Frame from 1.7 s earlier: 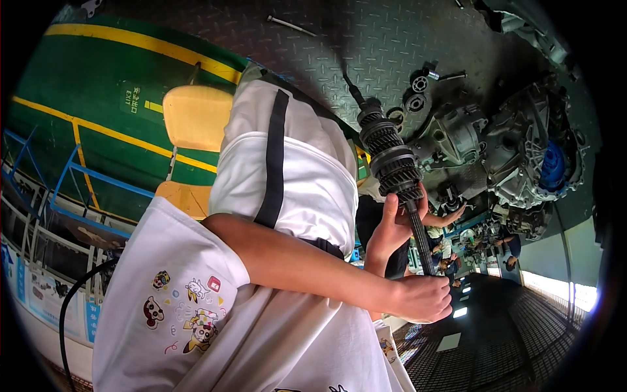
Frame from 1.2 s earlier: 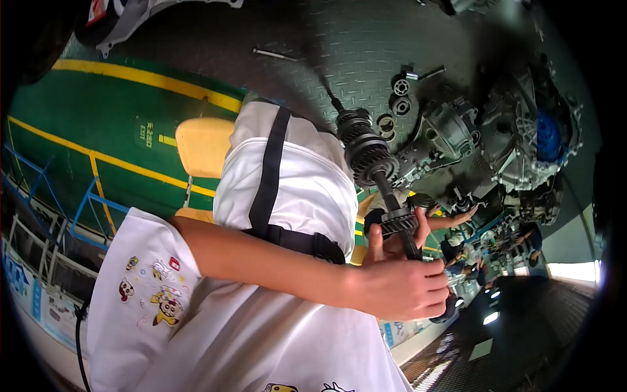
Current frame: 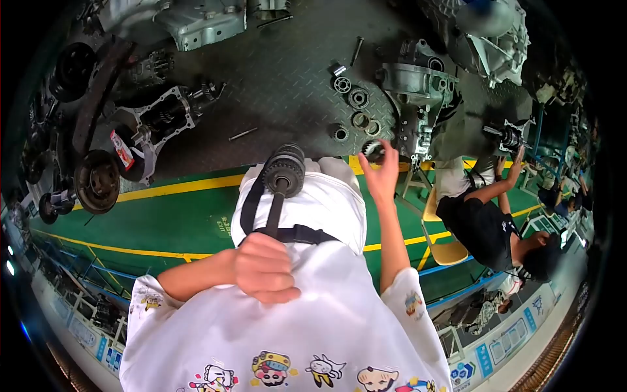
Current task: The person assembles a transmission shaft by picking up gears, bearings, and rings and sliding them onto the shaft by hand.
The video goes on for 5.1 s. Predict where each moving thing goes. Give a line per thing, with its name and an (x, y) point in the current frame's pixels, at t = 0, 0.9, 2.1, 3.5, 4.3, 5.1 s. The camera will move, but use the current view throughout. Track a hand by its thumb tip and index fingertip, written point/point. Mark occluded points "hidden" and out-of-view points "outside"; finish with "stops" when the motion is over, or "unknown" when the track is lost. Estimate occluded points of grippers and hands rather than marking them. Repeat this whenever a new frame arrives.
transmission shaft with gears: (284, 178) (320, 178) (305, 199) (294, 180) (305, 151) (282, 142)
small helical gear: (372, 151) hidden (359, 140) stops
ball bearing: (342, 84) (342, 84) (273, 245) (316, 182) (329, 161) (323, 157)
left hand: (299, 289)/(283, 282) (264, 252)/(265, 262) (201, 278)/(244, 155) (332, 243)/(342, 242) (357, 220)/(341, 215) (343, 201)/(328, 198)
right hand: (361, 155)/(379, 140) (348, 99)/(360, 80) (285, 260)/(270, 236) (308, 194)/(318, 163) (326, 178)/(332, 144) (309, 174)/(322, 138)

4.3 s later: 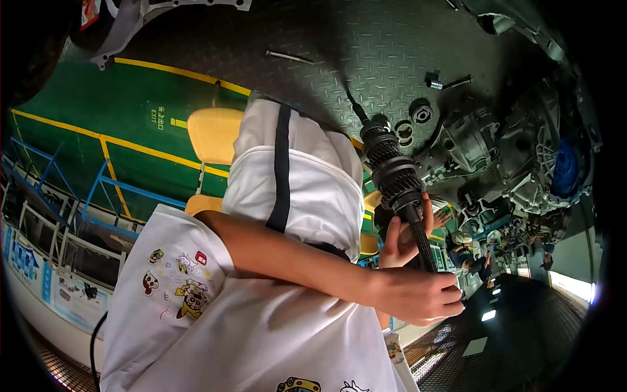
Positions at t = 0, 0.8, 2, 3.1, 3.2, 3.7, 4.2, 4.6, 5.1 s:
transmission shaft with gears: (397, 178) (413, 183) (426, 262) (420, 259) (419, 258) (421, 269) (419, 262) (421, 267) (421, 262)
ball bearing: (408, 203) (406, 197) (421, 268) (422, 134) (421, 128) stops
splined synchronizer hub: (421, 114) (421, 114) (421, 114) (429, 115) (429, 115) (419, 112) (419, 112) (419, 112) (418, 346)
large dark sleeve ring: (421, 112) (421, 112) (421, 112) (432, 120) (433, 120) (454, 153) (439, 124) (443, 132) (450, 143)
left hand: (429, 302)/(422, 294) (441, 298)/(441, 298) (393, 297)/(382, 303) (403, 300)/(369, 297) (403, 296)/(368, 294) (409, 288)/(380, 293) (398, 290)/(372, 289) (402, 292)/(375, 293) (407, 273)/(404, 274)
right hand: (395, 217)/(428, 199) (384, 204)/(426, 189) (420, 287)/(452, 281) (412, 120)/(434, 108) (420, 122)/(443, 114) (449, 155)/(458, 141) (417, 121)/(440, 117) (411, 110)/(430, 100) (398, 342)/(441, 353)

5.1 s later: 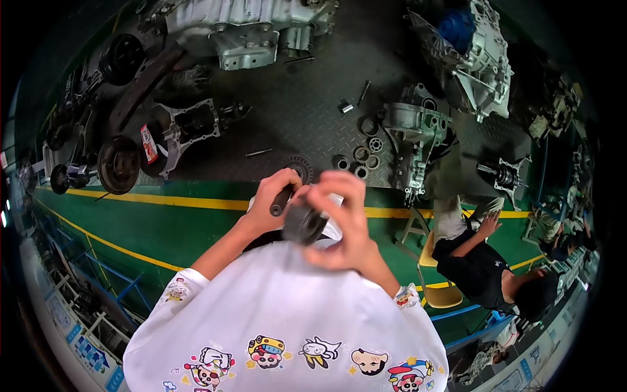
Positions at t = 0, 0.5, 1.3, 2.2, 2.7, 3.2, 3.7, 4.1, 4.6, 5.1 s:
transmission shaft with gears: (296, 173) (304, 179) (299, 168) (309, 190) (300, 182) (270, 159) (272, 164) (265, 158) (261, 158) (290, 152)
splined synchronizer hub: (305, 221) (299, 222) (317, 209) (303, 192) (310, 177) (279, 152) (269, 154) (256, 154) (250, 157) (236, 158)
left hand: (303, 192)/(295, 190) (324, 215)/(326, 190) (327, 204)/(327, 173) (311, 204)/(318, 162) (301, 200)/(315, 165) (251, 143)/(279, 146) (220, 143)/(237, 161) (189, 131)/(196, 156) (186, 134)/(191, 162) (184, 151)/(211, 112)
right hand: (303, 240)/(303, 196) (297, 235)/(301, 207) (310, 224)/(319, 198) (312, 211)/(302, 176) (305, 183)/(302, 156) (286, 176)/(282, 140) (278, 170)/(276, 139) (266, 168)/(257, 135) (256, 172)/(253, 139) (238, 183)/(233, 141)

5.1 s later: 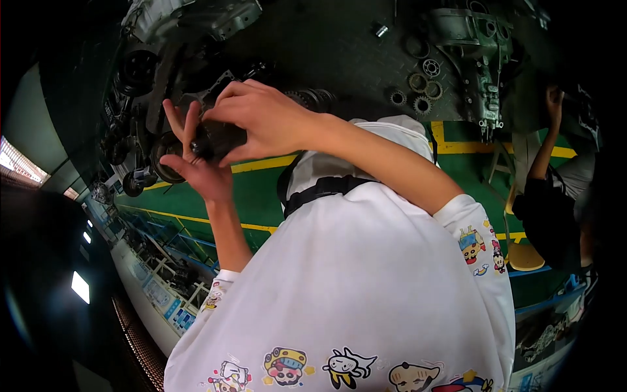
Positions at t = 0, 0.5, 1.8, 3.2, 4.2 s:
transmission shaft with gears: (289, 106) (292, 112) (326, 107) (320, 124) (289, 124)
splined synchronizer hub: (218, 138) (181, 279) (391, 93) (378, 73) (378, 73)
left hand: (156, 158)/(179, 104) (270, 122)/(266, 107) (296, 132)/(298, 137) (273, 190)/(287, 205) (199, 167)/(221, 185)
right hand: (229, 164)/(207, 122) (208, 285)/(171, 265) (388, 104)/(393, 79) (404, 120)/(398, 112) (419, 105)/(428, 94)

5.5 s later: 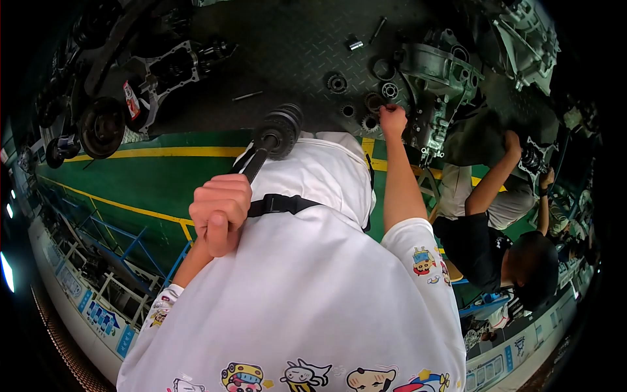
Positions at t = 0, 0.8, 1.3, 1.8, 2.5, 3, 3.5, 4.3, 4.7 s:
transmission shaft with gears: (274, 136) (272, 139) (268, 137) (263, 135) (236, 136) (228, 128) (230, 109) (252, 96) (243, 93)
brass synchronizer ring: (373, 101) (373, 101) (373, 101) (373, 101) (373, 101) (368, 100) (374, 95) (232, 195) (235, 166)
small steel ring: (388, 108) (386, 106) (380, 103) (376, 102) (390, 111) hidden hidden (392, 113) (392, 113)
left hand: (228, 215)/(230, 225) (206, 210)/(224, 226) (202, 209)/(221, 224) (203, 210)/(221, 224) (193, 204)/(213, 218) (172, 194)/(198, 210) (212, 169)/(217, 188) (305, 153)/(286, 142) (248, 170)/(247, 108)
right hand: (381, 107)/(387, 106) (379, 104)/(385, 104) (369, 104)/(385, 96) (367, 108)/(383, 93) (381, 110)/(397, 101) (364, 110)/(373, 90) (364, 95)/(378, 75) (243, 218)/(216, 163) (250, 190)/(232, 136)

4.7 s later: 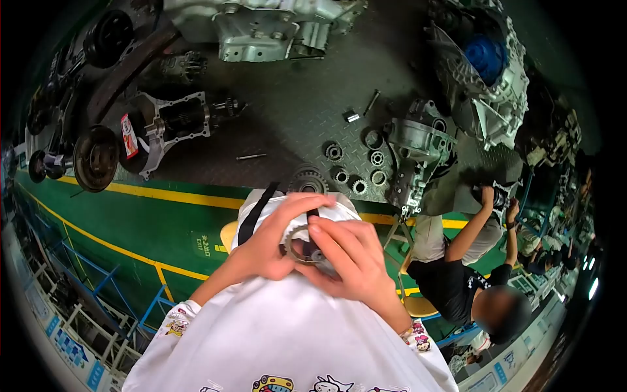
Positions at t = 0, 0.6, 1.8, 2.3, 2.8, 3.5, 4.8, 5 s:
transmission shaft with gears: (308, 187) (313, 207) (276, 191) (281, 197) (307, 206) (307, 200) (312, 214) (318, 216)
small helical gear: (359, 186) (359, 186) (359, 186) (359, 186) (365, 195) (384, 226) (357, 192) (351, 186)
brass synchronizer ring: (305, 245) (310, 199) (303, 201) (287, 201) (307, 208) hidden (311, 213) (317, 216)
left hand: (303, 245)/(323, 206) (327, 265)/(333, 262) (309, 279)/(317, 275) (315, 281)/(318, 279) (331, 274)/(330, 278) (324, 225)/(334, 222) (308, 253)/(327, 245) (307, 255)/(324, 250)
right hand: (308, 261)/(314, 227) (313, 213)/(306, 185) (295, 218)/(305, 189) (356, 191)/(361, 179) (342, 188)/(352, 164) (385, 254)/(392, 195) (351, 199)/(362, 181) (347, 191)/(358, 175)

